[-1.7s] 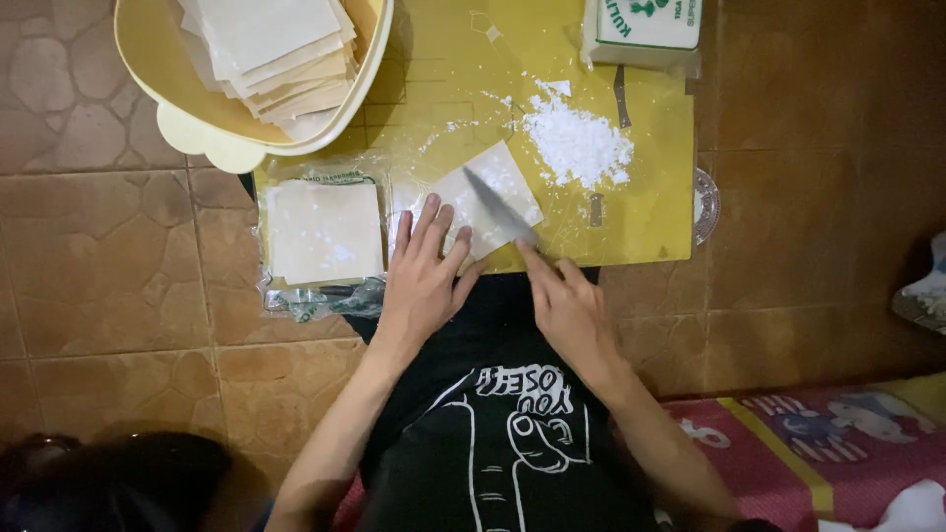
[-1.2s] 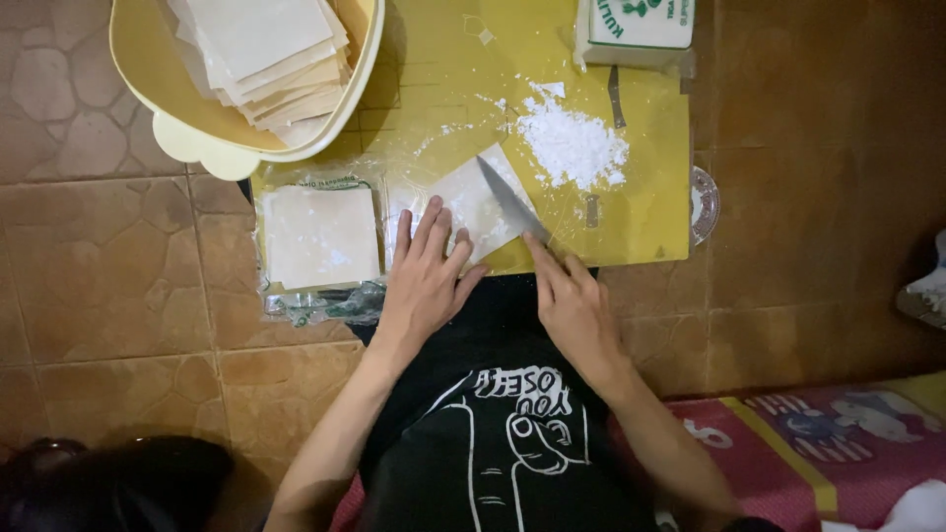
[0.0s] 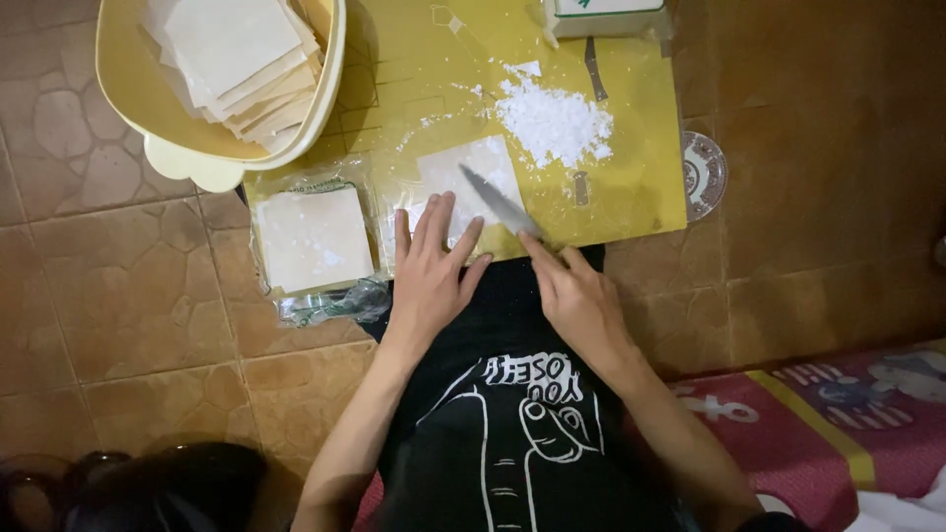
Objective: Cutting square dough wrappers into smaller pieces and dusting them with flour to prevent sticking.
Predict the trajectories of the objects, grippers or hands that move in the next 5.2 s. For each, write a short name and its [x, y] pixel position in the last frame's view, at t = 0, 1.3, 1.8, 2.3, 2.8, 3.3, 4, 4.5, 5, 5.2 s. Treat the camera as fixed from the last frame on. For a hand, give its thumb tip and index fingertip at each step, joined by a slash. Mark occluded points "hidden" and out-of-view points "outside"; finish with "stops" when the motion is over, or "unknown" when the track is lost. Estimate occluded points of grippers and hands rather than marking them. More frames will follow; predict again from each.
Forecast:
kitchen knife with wooden handle: [522, 223] [555, 178] [534, 211] [532, 218] [553, 202] [529, 210] [524, 212] [509, 222] [530, 202] [524, 205]
left hand: [492, 252]/[480, 220] [490, 255]/[481, 220] [477, 242]/[465, 201] [484, 251]/[468, 215] [483, 251]/[469, 216] [485, 249]/[462, 203] [482, 259]/[465, 222] [492, 261]/[475, 217] stops
right hand: [536, 264]/[522, 233] [566, 230]/[553, 194] [550, 259]/[536, 224] [542, 265]/[527, 229] [557, 247]/[542, 212] [546, 260]/[530, 225] [534, 262]/[521, 225] [529, 263]/[512, 230] [537, 253]/[521, 218] [541, 250]/[524, 214]

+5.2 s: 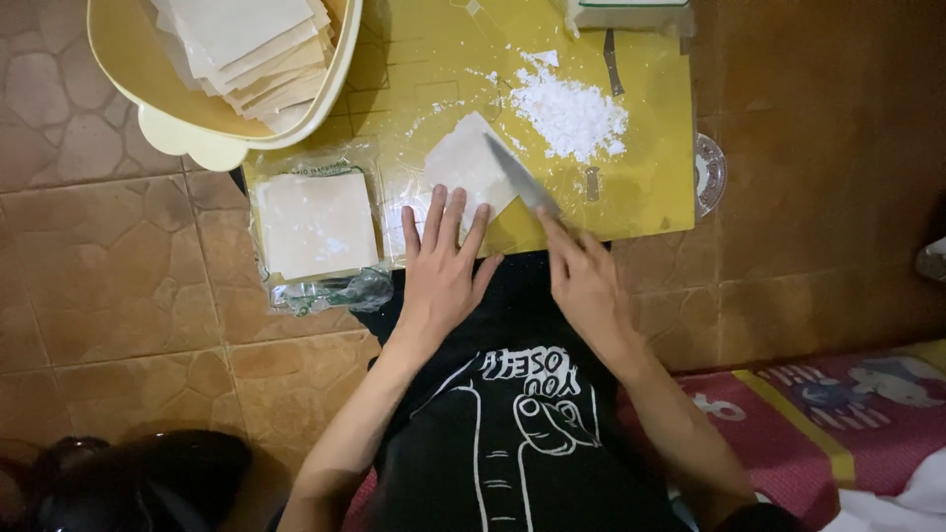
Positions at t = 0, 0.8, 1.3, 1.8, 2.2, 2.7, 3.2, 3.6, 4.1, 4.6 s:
kitchen knife with wooden handle: [540, 199] [536, 187] [506, 234] [530, 216] [555, 191] [560, 199] [513, 221] [534, 189] [543, 181] [515, 187]
square dough wrapper: [473, 168] [474, 169] [479, 170] [477, 167] [472, 171] [471, 170] [483, 162] [475, 156] stops
left hand: [503, 254]/[489, 205] [502, 254]/[491, 207] [481, 250]/[468, 217] [481, 251]/[470, 217] [482, 252]/[470, 216] [499, 248]/[489, 207] [498, 232]/[480, 204] [511, 229]/[495, 190] [504, 232]/[493, 183] [507, 223]/[499, 178]
right hand: [554, 246]/[538, 209] [549, 234]/[534, 198] [526, 278]/[511, 244] [543, 263]/[528, 228] [567, 242]/[555, 203] [574, 247]/[568, 208] [539, 267]/[522, 230] [552, 237]/[534, 201] [558, 226]/[541, 192] [542, 233]/[522, 197]

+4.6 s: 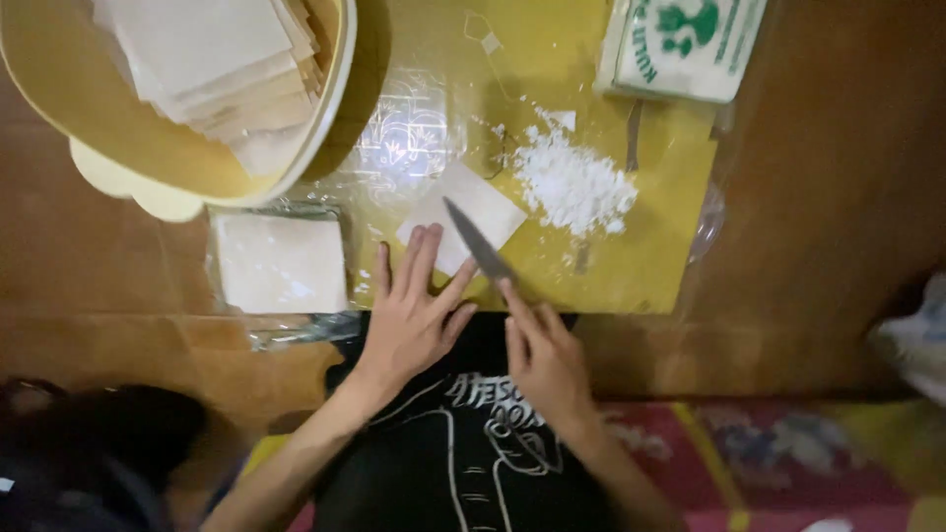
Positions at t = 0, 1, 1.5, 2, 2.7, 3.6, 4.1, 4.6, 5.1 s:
kitchen knife with wooden handle: [494, 266] [492, 286] [494, 289] [493, 290] [522, 273] [604, 289] [499, 302] [486, 292] [505, 295]
square dough wrapper: [463, 219] [473, 240] [474, 238] [471, 238] [461, 244] [476, 265] [459, 251] [474, 247] [478, 244]
left hand: [479, 301]/[478, 258] [486, 315]/[473, 287] [487, 315]/[473, 285] [484, 319]/[473, 285] [477, 323]/[466, 284] [429, 255]/[430, 239] [464, 322]/[453, 291] [462, 316]/[453, 289] [471, 315]/[456, 286]
right hand: [512, 319]/[499, 281] [504, 337]/[492, 298] [503, 339]/[492, 302] [502, 340]/[491, 304] [522, 328]/[520, 289] [601, 343]/[605, 308] [511, 351]/[503, 314] [495, 340]/[487, 302] [509, 342]/[505, 305]

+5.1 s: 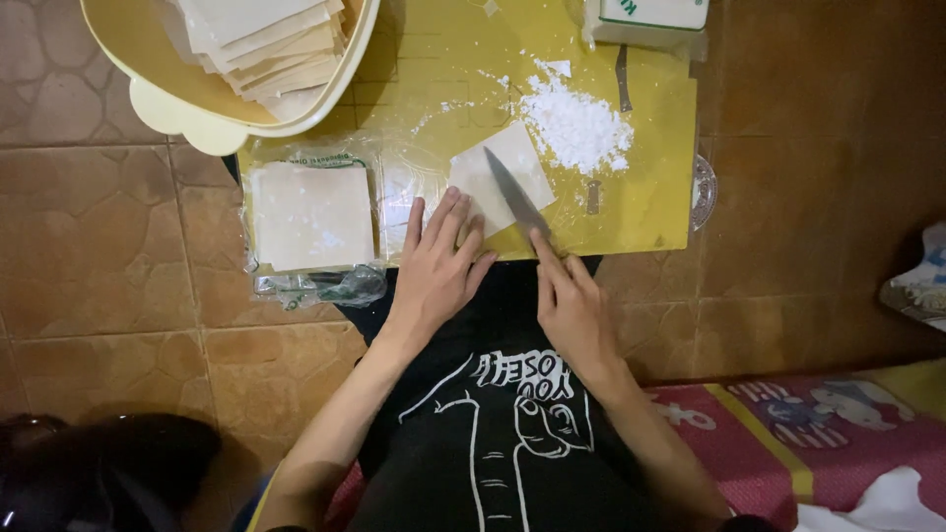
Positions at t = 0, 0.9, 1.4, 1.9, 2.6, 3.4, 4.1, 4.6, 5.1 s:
kitchen knife with wooden handle: [532, 220] [567, 202] [540, 204] [512, 224] [506, 220] [576, 189] [551, 175] [572, 195] [572, 195]
square dough wrapper: [501, 177] [502, 179] [501, 178] [502, 178] [501, 177] [501, 178] [492, 215] [356, 117] outside
left hand: [501, 251]/[484, 222] [500, 254]/[484, 221] [500, 256]/[486, 222] [499, 258]/[487, 221] [500, 261]/[485, 222] [499, 263]/[487, 219] [456, 223]/[460, 206] [280, 123]/[241, 81] outside
right hand: [541, 269]/[533, 230] [572, 259]/[570, 221] [545, 258]/[536, 219] [527, 268]/[514, 234] [521, 263]/[507, 230] [582, 240]/[574, 204] [547, 225]/[544, 176] [373, 129]/[371, 79] outside

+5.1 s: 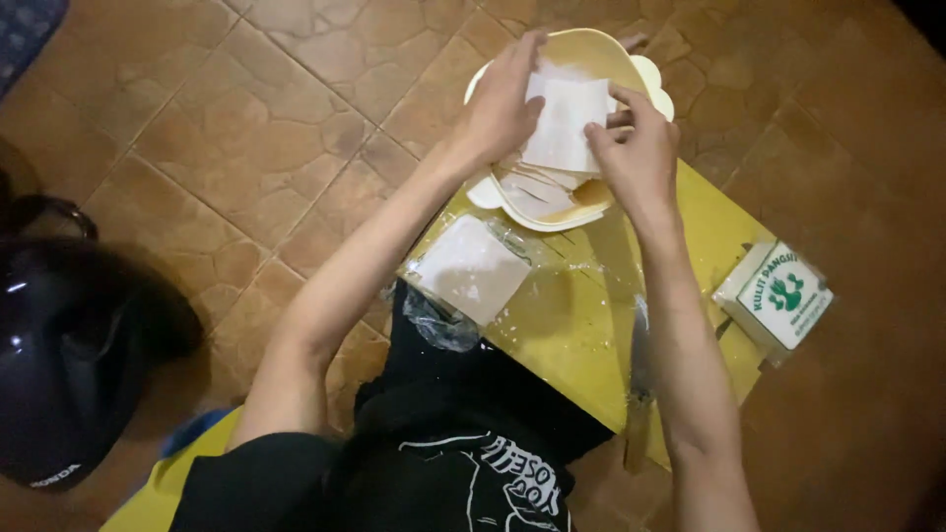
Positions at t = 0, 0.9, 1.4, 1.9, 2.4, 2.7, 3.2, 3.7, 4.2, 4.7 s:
kitchen knife with wooden handle: [640, 384] [640, 384] [640, 384] [640, 384] [640, 384] [641, 384] [644, 385] [639, 378] [634, 388] [589, 379]
square dough wrapper: [471, 269] [471, 269] [471, 269] [473, 274] [548, 313] [581, 354] [579, 332] [589, 334] [580, 336] [590, 335]
left hand: [533, 102]/[546, 40] [433, 307]/[454, 266] [438, 304]/[446, 274] [435, 307]/[444, 276] [494, 310]/[506, 260] [547, 369]/[567, 354] [559, 386]/[570, 355] [563, 398]/[583, 369] [564, 386]/[575, 358] [575, 401]/[585, 366]
right hand: [592, 127]/[605, 91] [508, 291]/[522, 267] [513, 286]/[521, 271] [507, 277]/[513, 272] [592, 304]/[593, 296] [621, 333]/[627, 308] [634, 435]/[659, 410] [636, 431]/[653, 408] [641, 437]/[654, 410] [594, 432]/[598, 401]

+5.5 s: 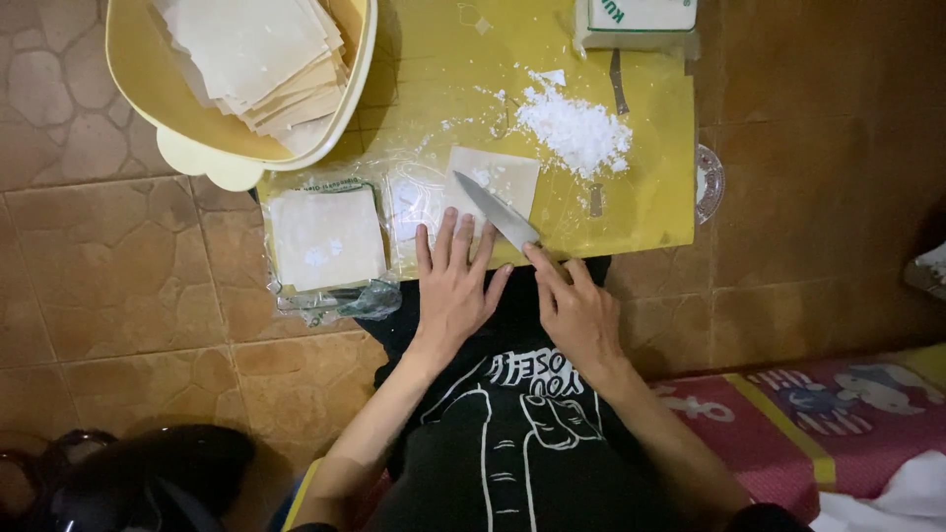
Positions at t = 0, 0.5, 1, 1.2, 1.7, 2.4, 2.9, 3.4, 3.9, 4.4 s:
kitchen knife with wooden handle: [520, 232] [531, 224] [531, 234] [533, 237] [535, 230] [568, 212] [522, 237] [537, 223] [627, 200] [663, 207]
square dough wrapper: [491, 191] [490, 193] [492, 195] [492, 194] [490, 192] [490, 195] [488, 197] [488, 201] [492, 230] [493, 179]
left hand: [515, 263]/[494, 224] [514, 264]/[497, 223] [515, 264]/[499, 222] [515, 265]/[499, 221] [516, 263]/[498, 220] [514, 265]/[498, 221] [512, 273]/[491, 234] [512, 276]/[494, 233] [501, 271]/[507, 238] [469, 181]/[467, 169]
right hand: [538, 278]/[521, 249] [550, 274]/[535, 243] [551, 281]/[537, 252] [552, 283]/[536, 255] [554, 276]/[539, 247] [579, 262]/[569, 230] [542, 278]/[526, 251] [560, 272]/[546, 242] [636, 256]/[632, 219] [676, 263]/[674, 226]

